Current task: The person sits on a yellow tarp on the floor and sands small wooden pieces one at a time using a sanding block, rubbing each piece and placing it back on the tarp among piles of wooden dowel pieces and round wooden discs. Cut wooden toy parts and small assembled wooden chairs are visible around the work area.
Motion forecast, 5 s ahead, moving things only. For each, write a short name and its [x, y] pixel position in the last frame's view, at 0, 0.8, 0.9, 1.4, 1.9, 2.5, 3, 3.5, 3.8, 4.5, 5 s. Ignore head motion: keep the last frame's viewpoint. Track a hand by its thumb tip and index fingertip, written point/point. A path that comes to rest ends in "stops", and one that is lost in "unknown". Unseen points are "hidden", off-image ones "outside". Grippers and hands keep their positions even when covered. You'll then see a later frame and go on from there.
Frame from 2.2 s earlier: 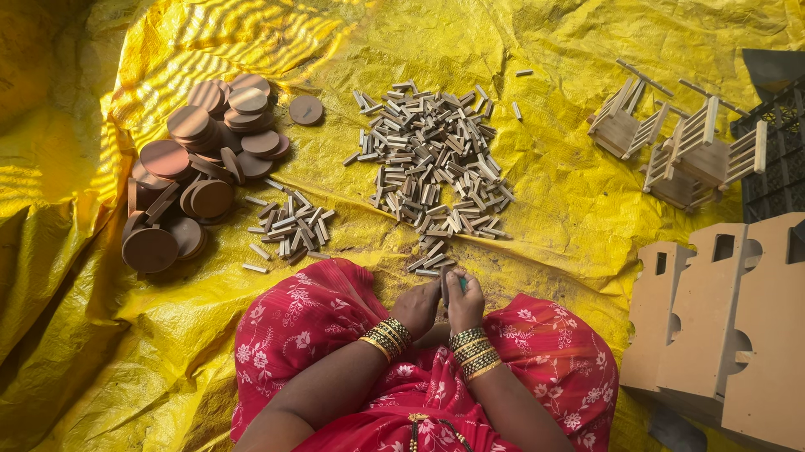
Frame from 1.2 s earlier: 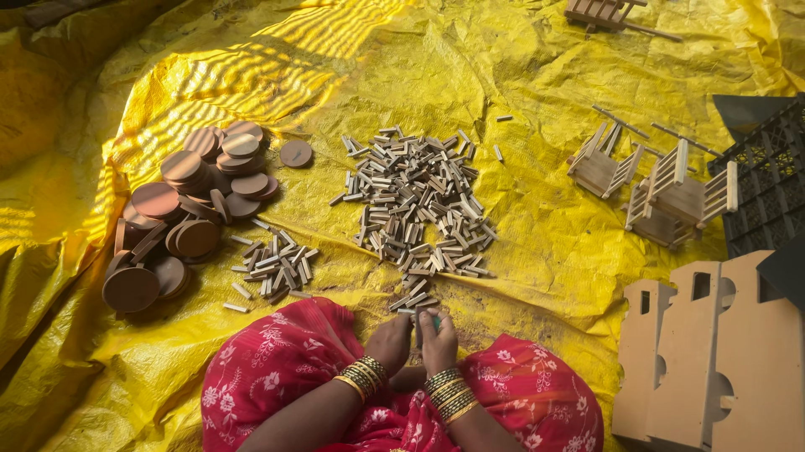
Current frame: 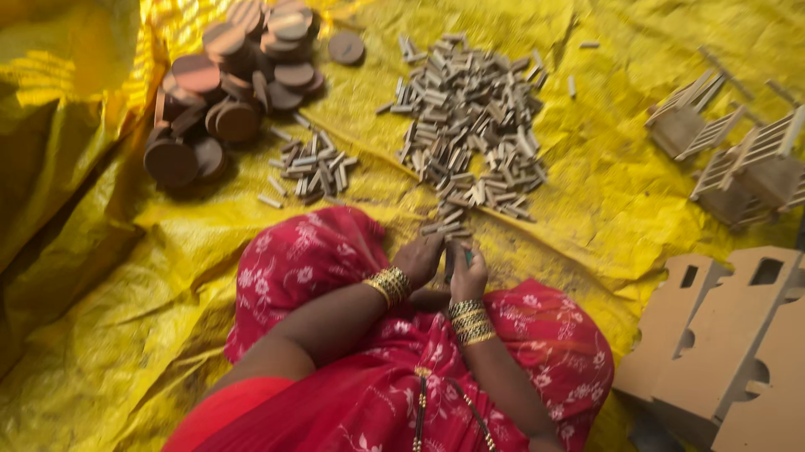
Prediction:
dark sanding block: [450, 260] [476, 242] [486, 240] [472, 233] [476, 238] [477, 233] [449, 240] [450, 243] [448, 244] [456, 246] [453, 251]
small wooden stick: [441, 242] [331, 198] stops
left hand: [441, 249]/[442, 241] [389, 185]/[356, 173] [414, 201]/[389, 180] [448, 232]/[441, 211] [438, 250]/[439, 234] [423, 232]/[429, 214] [442, 233]/[447, 233] [447, 255]/[449, 249] [444, 254]/[444, 251] [445, 259]/[443, 257] [446, 253]/[444, 251]
right hand: [460, 245]/[462, 246] [485, 233]/[486, 233] [497, 231]/[496, 232] [484, 225]/[482, 225] [489, 230]/[486, 229] [490, 216]/[492, 212] [458, 229]/[458, 226] [456, 233]/[452, 231] [455, 233]/[453, 232] [464, 239]/[461, 236] [466, 240]/[465, 235]

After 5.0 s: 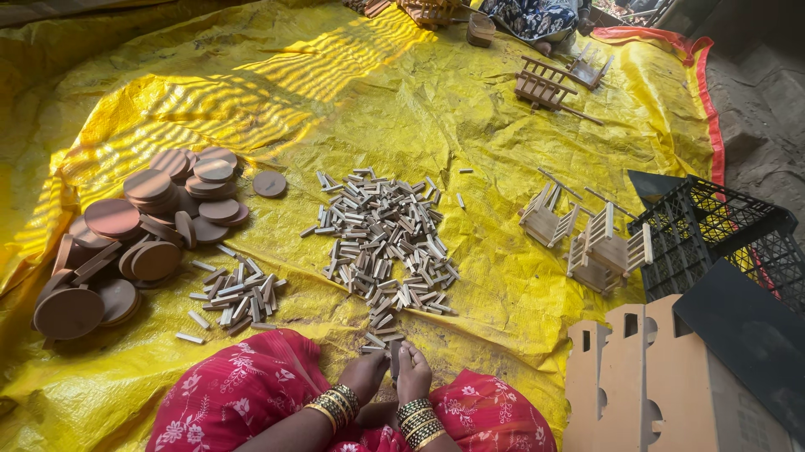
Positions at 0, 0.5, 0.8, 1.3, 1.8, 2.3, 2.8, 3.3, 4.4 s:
left hand: [389, 362]/[387, 361] [387, 370]/[390, 363] [385, 370]/[388, 364] [387, 369]/[389, 361] [388, 377]/[388, 374] [386, 373]/[387, 368] [393, 380]/[393, 376] [388, 377]/[390, 370] [397, 375]/[403, 367]

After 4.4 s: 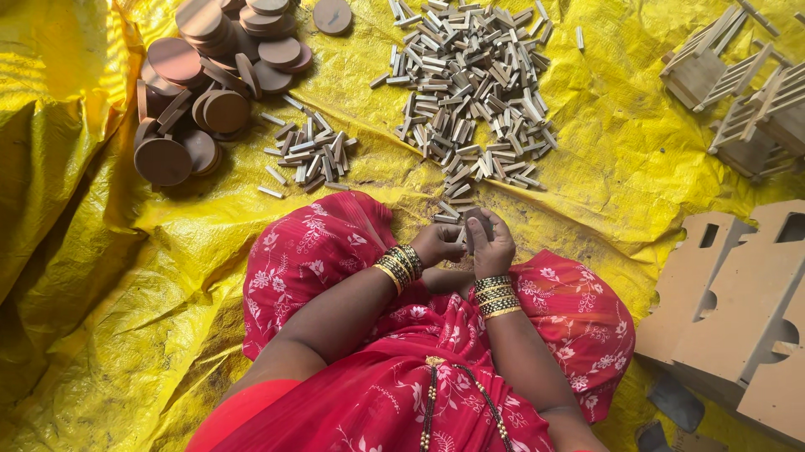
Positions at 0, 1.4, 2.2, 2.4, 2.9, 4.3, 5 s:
dark sanding block: [474, 230] [481, 227] [471, 224] [460, 231] [456, 234] [472, 210] [468, 212]
small wooden stick: [460, 235] [458, 237] [442, 214] [449, 219] [443, 235] hidden hidden
left hand: [470, 247]/[477, 239] [462, 251]/[466, 247] [451, 214]/[451, 209] [453, 215]/[450, 213] [443, 244]/[447, 242] [463, 227]/[469, 225] [461, 226]/[461, 226]
right hand: [474, 217]/[483, 208] [480, 218]/[492, 207] [480, 211]/[480, 209] [467, 218]/[457, 218] [466, 225]/[464, 224] [477, 201]/[477, 194] [474, 205]/[475, 199]

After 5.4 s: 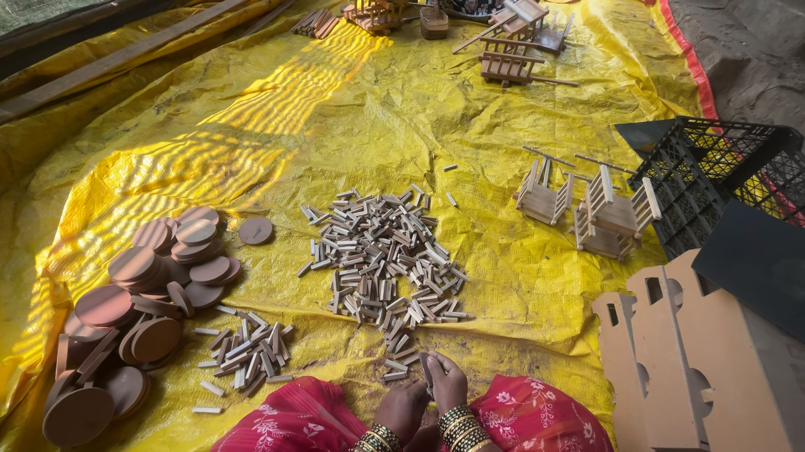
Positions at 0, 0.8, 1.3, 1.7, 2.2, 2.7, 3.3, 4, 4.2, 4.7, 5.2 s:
dark sanding block: [426, 370] [423, 375] [413, 386] [416, 386] [427, 379] [418, 388] [429, 378] [432, 390] [434, 385] [433, 381] [412, 395]
small wooden stick: hidden hidden hidden hidden hidden hidden hidden [426, 394] [428, 391] [412, 375] [401, 379]
left hand: [426, 396]/[423, 396] [420, 391]/[422, 392] [414, 389]/[417, 389] [417, 391]/[418, 390] [424, 403]/[425, 401] [419, 390]/[420, 389] [427, 399]/[427, 398] [430, 403]/[433, 393] [431, 399]/[431, 392] [408, 370]/[425, 368] [388, 367]/[418, 379]
right hand: [430, 361]/[429, 355] [427, 365]/[426, 358] [424, 373]/[423, 365] [425, 371]/[425, 364] [431, 370]/[429, 364] [427, 375]/[424, 367] [434, 367]/[431, 361] [438, 376]/[435, 370] [440, 371]/[438, 364] [439, 369]/[440, 357] [414, 381]/[415, 368]

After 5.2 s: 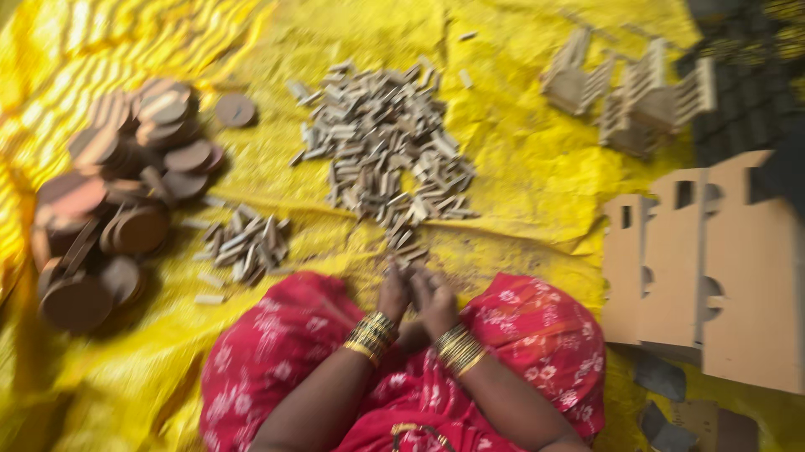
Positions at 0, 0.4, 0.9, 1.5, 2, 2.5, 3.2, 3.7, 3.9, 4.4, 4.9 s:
dark sanding block: [416, 286] [412, 286] [433, 273] [434, 274] [432, 274] [448, 276] [454, 275] [458, 248] [454, 248] [461, 254] [441, 270]
small wooden stick: [405, 270] [397, 273] [420, 285] [420, 279] [419, 283] [424, 283] hidden hidden hidden hidden hidden
small wooden stick: [402, 261] [402, 261] [402, 261] [402, 261] [402, 261] [402, 261] [402, 261] [401, 250] [401, 245] [391, 231] [433, 271]
left hand: [393, 259]/[422, 270] [386, 256]/[415, 268] [408, 264]/[422, 285] [414, 264]/[421, 288] [418, 271]/[422, 292] [416, 272]/[417, 292] [365, 248]/[328, 243] [423, 265]/[426, 250] [419, 269]/[417, 262] [406, 249]/[400, 235] [437, 288]/[437, 278]
right hand: [420, 273]/[420, 261] [417, 275]/[419, 262] [436, 265]/[443, 253] [439, 265]/[447, 249] [436, 268]/[450, 248] [446, 263]/[462, 245] [458, 262]/[467, 249] [466, 239]/[468, 233] [464, 242]/[466, 236] [470, 248]/[471, 241] [444, 264]/[440, 254]

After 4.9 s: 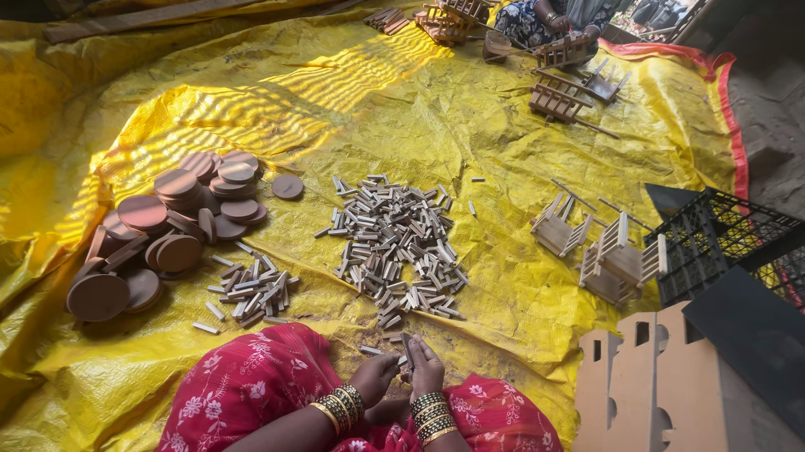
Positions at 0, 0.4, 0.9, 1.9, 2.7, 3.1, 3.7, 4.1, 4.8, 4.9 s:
dark sanding block: [407, 350] [405, 354] [403, 356] [395, 360] [394, 362] [396, 360] [404, 357] [406, 361] [413, 359] [406, 363]

